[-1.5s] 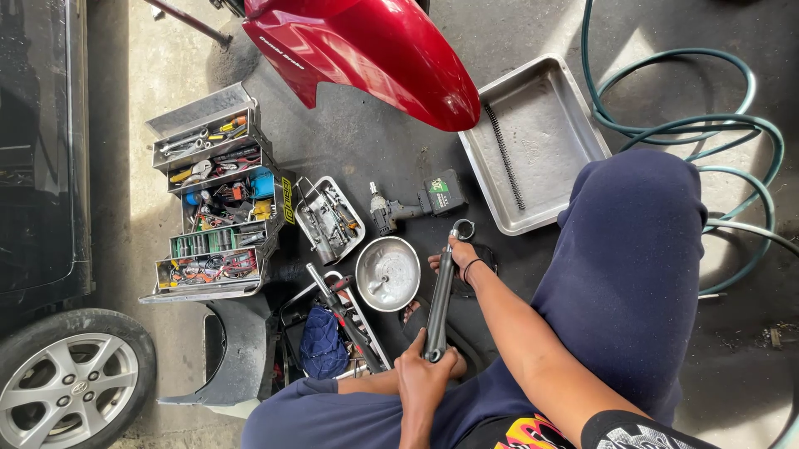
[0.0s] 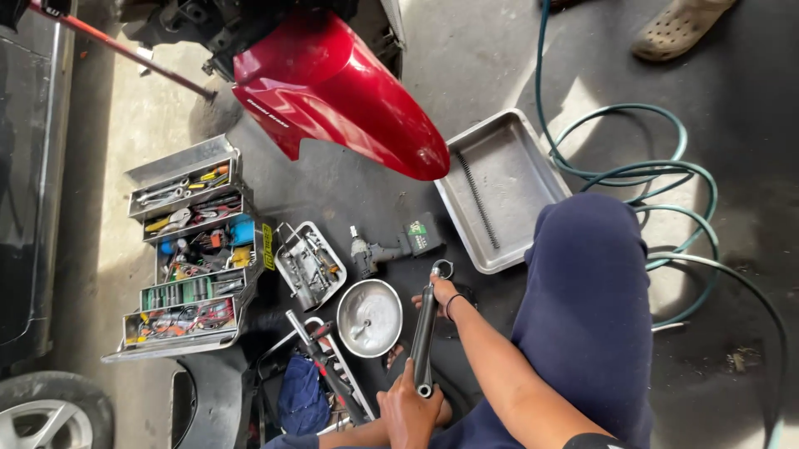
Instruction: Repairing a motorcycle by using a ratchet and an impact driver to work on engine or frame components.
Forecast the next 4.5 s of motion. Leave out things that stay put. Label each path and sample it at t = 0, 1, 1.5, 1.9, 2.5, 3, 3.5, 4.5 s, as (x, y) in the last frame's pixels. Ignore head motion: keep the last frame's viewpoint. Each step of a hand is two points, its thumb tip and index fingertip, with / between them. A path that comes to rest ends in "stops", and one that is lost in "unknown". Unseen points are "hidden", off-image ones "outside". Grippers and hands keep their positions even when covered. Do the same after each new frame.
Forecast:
dark motorcycle fork leg with chrome tube: (424, 337) hidden hidden (447, 319) (452, 341) (458, 331) (454, 337) (445, 347)

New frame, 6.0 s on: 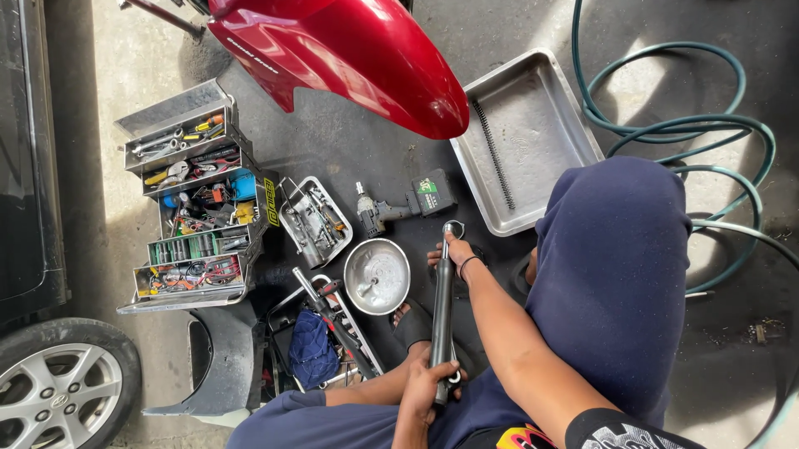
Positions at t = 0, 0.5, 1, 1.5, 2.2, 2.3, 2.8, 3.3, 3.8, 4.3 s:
left hand: (459, 363)/(452, 356) (452, 341)/(443, 340) (457, 361)/(449, 354) (454, 373)/(443, 359) (455, 358)/(446, 351) (455, 369)/(441, 352) (447, 347)/(442, 345) (453, 376)/(444, 357) (457, 346)/(446, 335) (451, 381)/(439, 353)

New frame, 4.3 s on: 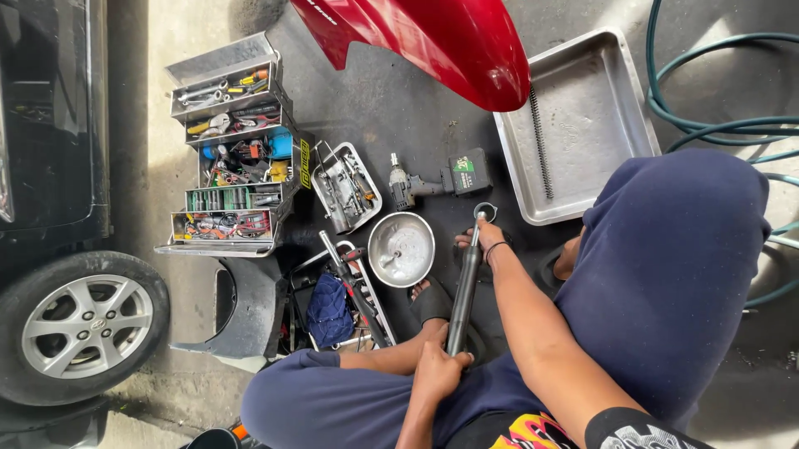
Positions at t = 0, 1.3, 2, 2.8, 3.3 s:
dark motorcycle fork leg with chrome tube: (464, 296) (460, 290) (458, 280) (455, 276) (440, 252)
left hand: (468, 359)/(459, 330) (465, 338)/(462, 328) (458, 328)/(439, 303) (455, 334)/(438, 299) (433, 288)/(430, 257)

